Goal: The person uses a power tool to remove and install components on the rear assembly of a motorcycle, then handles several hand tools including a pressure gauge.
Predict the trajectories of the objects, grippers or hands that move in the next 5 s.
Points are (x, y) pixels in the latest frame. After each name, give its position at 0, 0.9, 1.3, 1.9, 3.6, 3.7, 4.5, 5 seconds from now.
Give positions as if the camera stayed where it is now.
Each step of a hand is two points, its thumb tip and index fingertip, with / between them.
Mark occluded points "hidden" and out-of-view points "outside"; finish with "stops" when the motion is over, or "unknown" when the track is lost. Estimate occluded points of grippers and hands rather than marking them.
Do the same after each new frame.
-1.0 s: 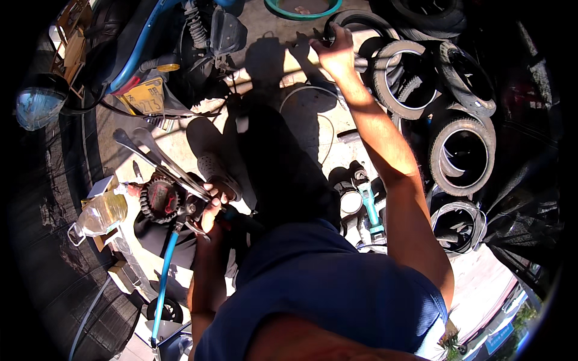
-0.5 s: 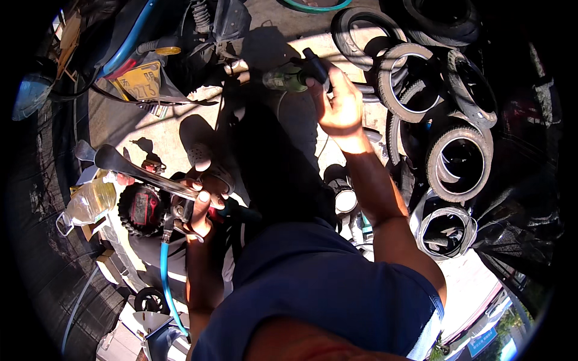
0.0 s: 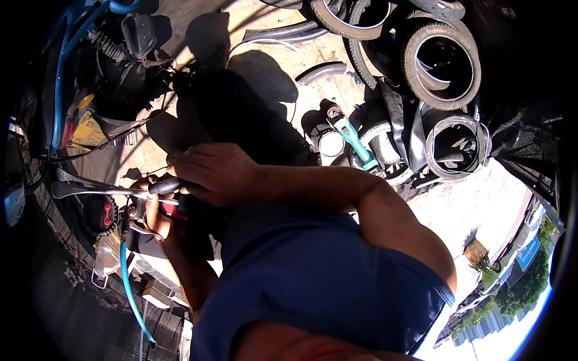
bunch of tools (pressure gauge with blue hose, tire levers, teal drivers): (126, 203) (104, 222) (115, 285) (168, 308) (149, 295) (146, 294) (121, 246) (70, 199)
green spray bottle with black nozzle: (172, 179) (127, 185) (107, 234) (155, 268) (131, 260) (129, 259) (107, 244) (87, 205)
teal cordless angle grinder: (350, 137) (359, 107) (145, 155) (129, 161) (132, 149) stops
white and blue tin can: (330, 143) (330, 143) hidden hidden (139, 159) (130, 167) (136, 165) (136, 165)
left hand: (147, 197)/(158, 182) (112, 220)/(113, 205) (109, 275)/(105, 260) (157, 309)/(159, 300) (137, 295)/(136, 287) (136, 294)/(135, 286) (102, 249)/(105, 244) (61, 218)/(63, 212)
right hand: (189, 195)/(172, 172) (374, 135)/(373, 114) (208, 137)/(189, 124) (147, 150)/(143, 142) (147, 154)/(121, 139) (141, 158)/(123, 149) (95, 254)/(98, 234) (59, 220)/(63, 212)

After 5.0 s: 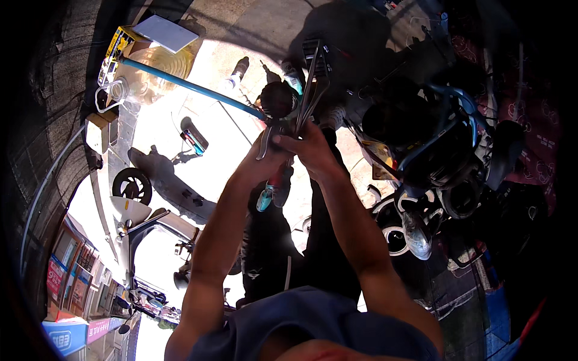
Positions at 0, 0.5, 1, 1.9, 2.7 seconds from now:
bunch of tools (pressure gauge with blue hose, tire levers, teal drivers): (287, 113) (345, 73) (318, 74) (325, 72) (325, 72)
green spray bottle with black nozzle: (260, 108) (295, 58) (252, 44) (259, 36) (259, 36)
teal cordless angle grinder: (293, 77) (293, 77) (293, 77) (297, 86) (379, 114)
white and blue tin can: (286, 105) (286, 105) (286, 105) (286, 105) (226, 109)
left hand: (292, 151)/(293, 141) (293, 71)/(282, 67) (250, 35)/(247, 35) (279, 74)/(264, 60) (228, 136)/(204, 97)
right hand: (277, 136)/(279, 124) (345, 58)/(349, 60) (324, 58)/(329, 56) (301, 106)/(305, 92) (354, 154)/(363, 149)

